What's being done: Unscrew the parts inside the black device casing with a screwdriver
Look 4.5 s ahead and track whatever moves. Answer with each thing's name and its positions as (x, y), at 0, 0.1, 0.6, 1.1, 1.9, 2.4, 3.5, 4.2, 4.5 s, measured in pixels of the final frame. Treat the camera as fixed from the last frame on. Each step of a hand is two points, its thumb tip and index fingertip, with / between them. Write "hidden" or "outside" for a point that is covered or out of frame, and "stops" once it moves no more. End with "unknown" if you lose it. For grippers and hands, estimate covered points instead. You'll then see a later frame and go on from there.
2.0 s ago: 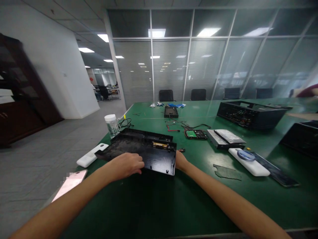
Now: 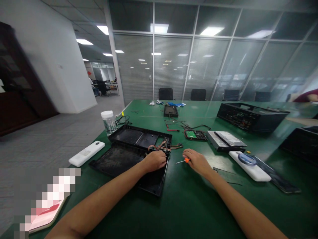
orange-handled screwdriver: (187, 160) (187, 160) (186, 151) (187, 157) (179, 159) (168, 152) (168, 150) (196, 132) (182, 183)
left hand: (166, 163)/(162, 164) (166, 164)/(162, 164) (163, 165)/(163, 167) (162, 164)/(165, 160) (163, 165)/(167, 160) (163, 165)/(167, 159) (163, 165)/(166, 159) (162, 169)/(165, 169) (152, 151)/(159, 149)
right hand: (186, 158)/(182, 157) (186, 157)/(183, 157) (187, 157)/(188, 154) (195, 148)/(194, 153) (187, 153)/(186, 156) (170, 145)/(170, 145) (168, 145)/(171, 146) (198, 143)/(192, 140) (171, 187)/(167, 183)

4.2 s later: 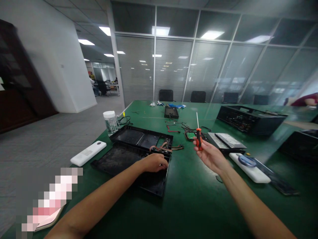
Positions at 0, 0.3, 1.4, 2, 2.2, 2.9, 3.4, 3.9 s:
orange-handled screwdriver: (199, 133) (185, 183) hidden (180, 161) (179, 162) (181, 160) (185, 156) (187, 151)
black casing with ribbon cables: (142, 139) (142, 139) (139, 165) (135, 167) (134, 165) stops
flat black cover with small circuit board: (132, 167) (132, 167) (150, 138) stops
left hand: (165, 169)/(168, 170) (155, 151)/(161, 150) (136, 190)/(135, 189) (146, 171)/(146, 170) (151, 156)/(151, 152) (160, 156)/(164, 157) (166, 161)/(168, 162) (166, 161)/(168, 162)
right hand: (201, 145)/(195, 141) (175, 187)/(170, 183) (176, 159)/(172, 151) (177, 162)/(178, 165) (176, 163)/(180, 167) (177, 160)/(181, 166) (181, 157)/(183, 161) (195, 145)/(192, 150)

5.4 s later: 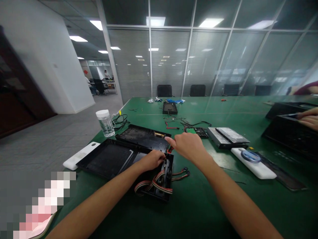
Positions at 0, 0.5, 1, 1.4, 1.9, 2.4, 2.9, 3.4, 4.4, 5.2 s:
orange-handled screwdriver: (168, 152) (168, 150) (169, 150) (170, 150) (207, 141) (174, 233) (191, 228) (189, 194) (187, 155) (188, 155)
black casing with ribbon cables: (129, 165) (129, 165) (129, 165) (129, 165) (129, 165) (138, 175) (147, 178) (144, 130) (139, 137) (139, 137)
flat black cover with small circuit board: (144, 137) (144, 137) (144, 137) (144, 137) (144, 137) (144, 140) (143, 138) (134, 153) (129, 169) (129, 169)
left hand: (163, 161)/(165, 162) (163, 161)/(165, 162) (163, 161)/(165, 161) (163, 161)/(165, 162) (149, 156)/(150, 158) (146, 147)/(147, 143) (146, 146)/(145, 144) (136, 175)/(135, 177) (159, 168)/(155, 166) (165, 165)/(162, 166)
right hand: (169, 138)/(178, 143) (168, 140)/(170, 139) (168, 142)/(174, 142) (170, 142)/(176, 145) (196, 141)/(195, 142) (177, 224)/(173, 216) (191, 219)/(188, 216) (167, 157)/(161, 152) (186, 157)/(181, 147) (186, 156)/(181, 149)

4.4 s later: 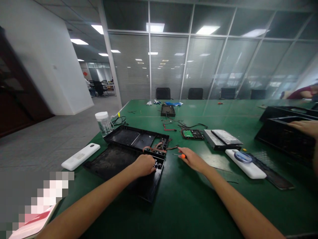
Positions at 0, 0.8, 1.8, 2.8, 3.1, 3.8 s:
orange-handled screwdriver: (183, 156) (183, 156) (176, 158) (165, 155) (161, 154) (160, 155)
left hand: (156, 168)/(152, 166) (161, 166)/(159, 167) (159, 168)/(162, 163) stops
right hand: (182, 158)/(177, 148) (181, 157)/(177, 149) (184, 149)/(183, 154) (165, 153)/(166, 151) (159, 144)/(165, 145) (157, 145)/(165, 147)

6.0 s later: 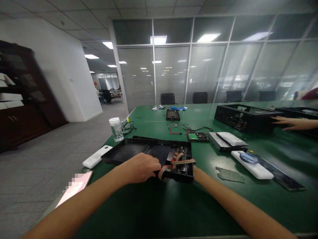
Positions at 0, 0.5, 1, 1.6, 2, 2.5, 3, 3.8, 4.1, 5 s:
orange-handled screwdriver: hidden (189, 152) (180, 154) (186, 150) (189, 148) (191, 144) (189, 154) (178, 155) (174, 153) (174, 153)
black casing with ribbon cables: (151, 158) (140, 171) (140, 168) stops
left hand: (155, 176)/(156, 174) (145, 192)/(146, 193) (155, 158)/(152, 156) (165, 158)/(166, 160) (170, 163)/(171, 164) stops

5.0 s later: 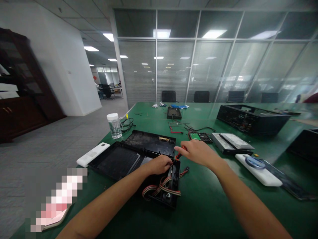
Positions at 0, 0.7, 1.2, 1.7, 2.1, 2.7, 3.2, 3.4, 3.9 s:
orange-handled screwdriver: (178, 156) (204, 146) (190, 238) (189, 206) (191, 184) (194, 162) (196, 160) stops
black casing with ribbon cables: (137, 169) (137, 169) (145, 176) (154, 172) (151, 158) (147, 140) stops
flat black cover with small circuit board: (150, 143) (150, 143) (152, 143) (149, 140) (149, 165) (138, 176) (136, 168) stops
left hand: (170, 166)/(172, 168) (151, 161)/(152, 161) (155, 151)/(157, 146) (154, 150)/(157, 149) (148, 182)/(148, 184) (137, 197)/(139, 202) (165, 166)/(168, 167) (166, 168)/(166, 171) (168, 171)/(170, 174)
right hand: (177, 148)/(185, 152) (195, 150)/(195, 153) (184, 231)/(182, 213) (189, 201)/(190, 199) unknown

